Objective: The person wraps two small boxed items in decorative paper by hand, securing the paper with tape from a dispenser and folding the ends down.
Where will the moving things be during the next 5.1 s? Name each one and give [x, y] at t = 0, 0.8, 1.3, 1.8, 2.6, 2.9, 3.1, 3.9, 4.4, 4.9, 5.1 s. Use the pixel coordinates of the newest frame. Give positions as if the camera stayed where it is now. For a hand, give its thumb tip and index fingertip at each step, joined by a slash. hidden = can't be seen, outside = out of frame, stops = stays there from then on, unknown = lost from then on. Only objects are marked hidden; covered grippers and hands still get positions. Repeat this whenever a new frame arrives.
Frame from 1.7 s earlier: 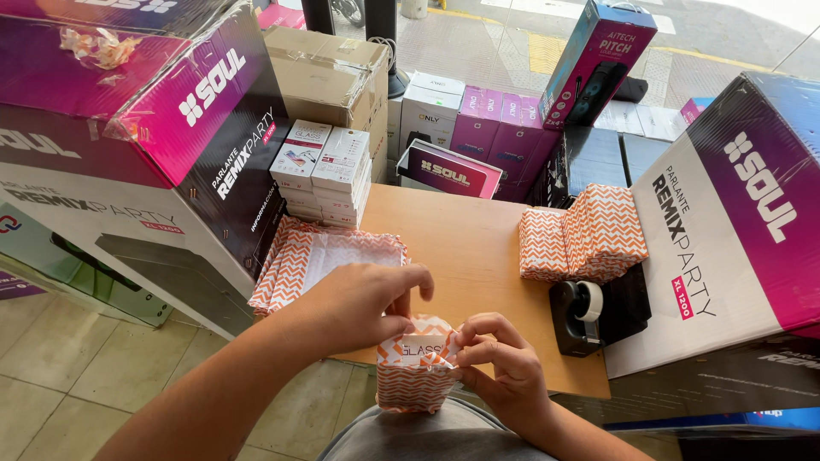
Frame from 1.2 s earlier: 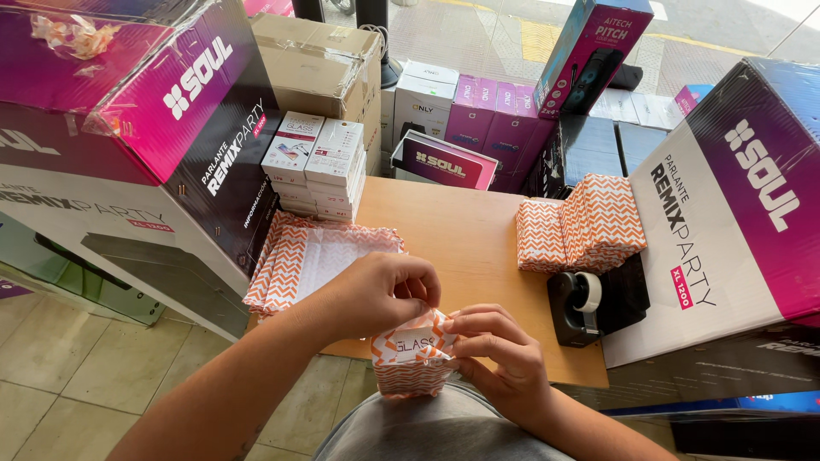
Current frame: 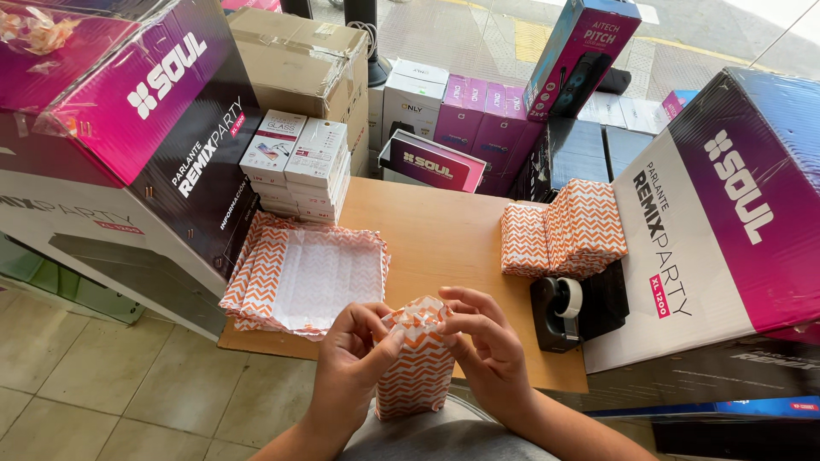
small box wrapped in orange chevron paper: [415, 362] [416, 365] [418, 377] [425, 377] [421, 333] [400, 349] [409, 359] [410, 358] [365, 345] [310, 355] [308, 362]
piece of clear tape: hidden hidden hidden hidden hidden hidden [564, 329] [504, 367] [395, 346] hidden hidden
left hand: [402, 335]/[386, 342] [399, 330]/[385, 319] [413, 347]/[418, 349] [414, 387]/[405, 352] [406, 359]/[418, 345] [376, 359]/[387, 343] [383, 368]/[398, 349] [389, 367]/[402, 356] [364, 367]/[386, 351] [324, 388]/[331, 374] [313, 390]/[312, 378]
right hand: [450, 336]/[442, 332] [442, 350]/[434, 342] [445, 364]/[437, 352] [459, 359]/[447, 349] [540, 314]/[540, 289] [567, 344]/[574, 343] [568, 330]/[563, 338] [505, 372]/[501, 375] [411, 347]/[401, 347] [360, 362]/[351, 325] [350, 359]/[379, 339]

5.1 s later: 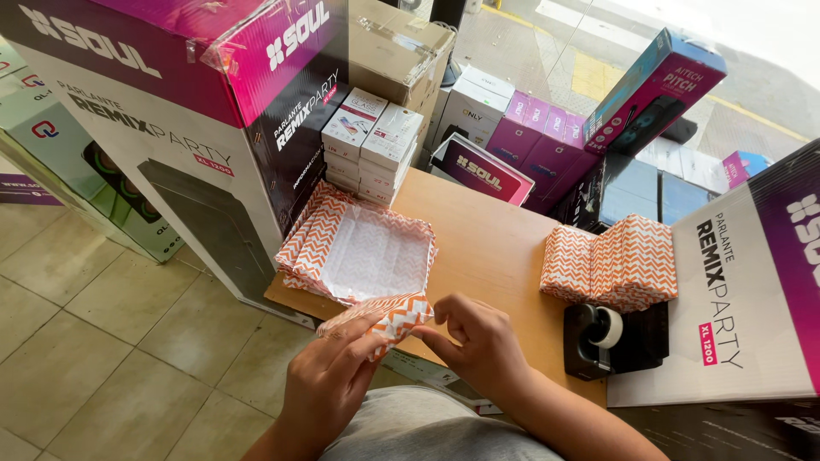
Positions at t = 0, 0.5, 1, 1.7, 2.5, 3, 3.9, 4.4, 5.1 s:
small box wrapped in orange chevron paper: [378, 324] [389, 339] [393, 311] [471, 351] [540, 346] [581, 350] [573, 340] [543, 347] [507, 344]
left hand: [382, 350]/[385, 339] [377, 358]/[366, 346] [331, 297]/[337, 273] [449, 361]/[438, 306] [515, 356]/[528, 332] [555, 357]/[568, 341] [548, 344]/[548, 323] [529, 339]/[533, 329] [504, 331]/[498, 338]
right hand: [413, 331]/[443, 320] [412, 339]/[393, 325] [504, 307]/[503, 282] [495, 350]/[527, 327] [594, 354]/[576, 336] [618, 338]/[597, 326] [615, 340]/[614, 317] [572, 335]/[564, 323] [540, 337]/[533, 330]

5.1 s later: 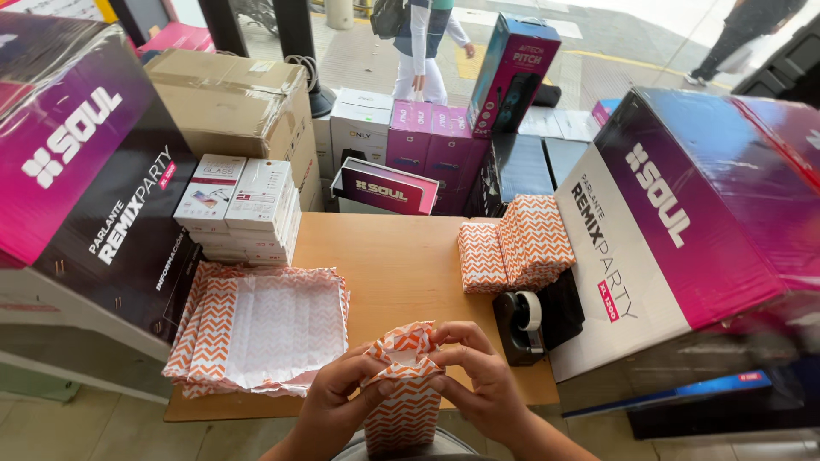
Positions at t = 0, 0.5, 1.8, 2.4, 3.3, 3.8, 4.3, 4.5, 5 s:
small box wrapped in orange chevron paper: [402, 393] [419, 405] [429, 413] [410, 421] [410, 431] [418, 421] [415, 416] [413, 412] [411, 407]
left hand: [393, 383]/[392, 390] [408, 402]/[410, 402] [427, 408]/[429, 381] [388, 389]/[391, 386] [411, 401]/[412, 379] [420, 399]/[424, 387] [420, 398]/[400, 411] [403, 392]/[391, 392] [400, 410]/[412, 378]
right hand: [433, 372]/[428, 365] [449, 369]/[462, 367] [470, 386]/[467, 390] [435, 392]/[450, 371] [437, 397]/[429, 369] [439, 398]/[440, 389] [433, 385]/[459, 391] [432, 378]/[458, 385] [440, 387]/[431, 374]

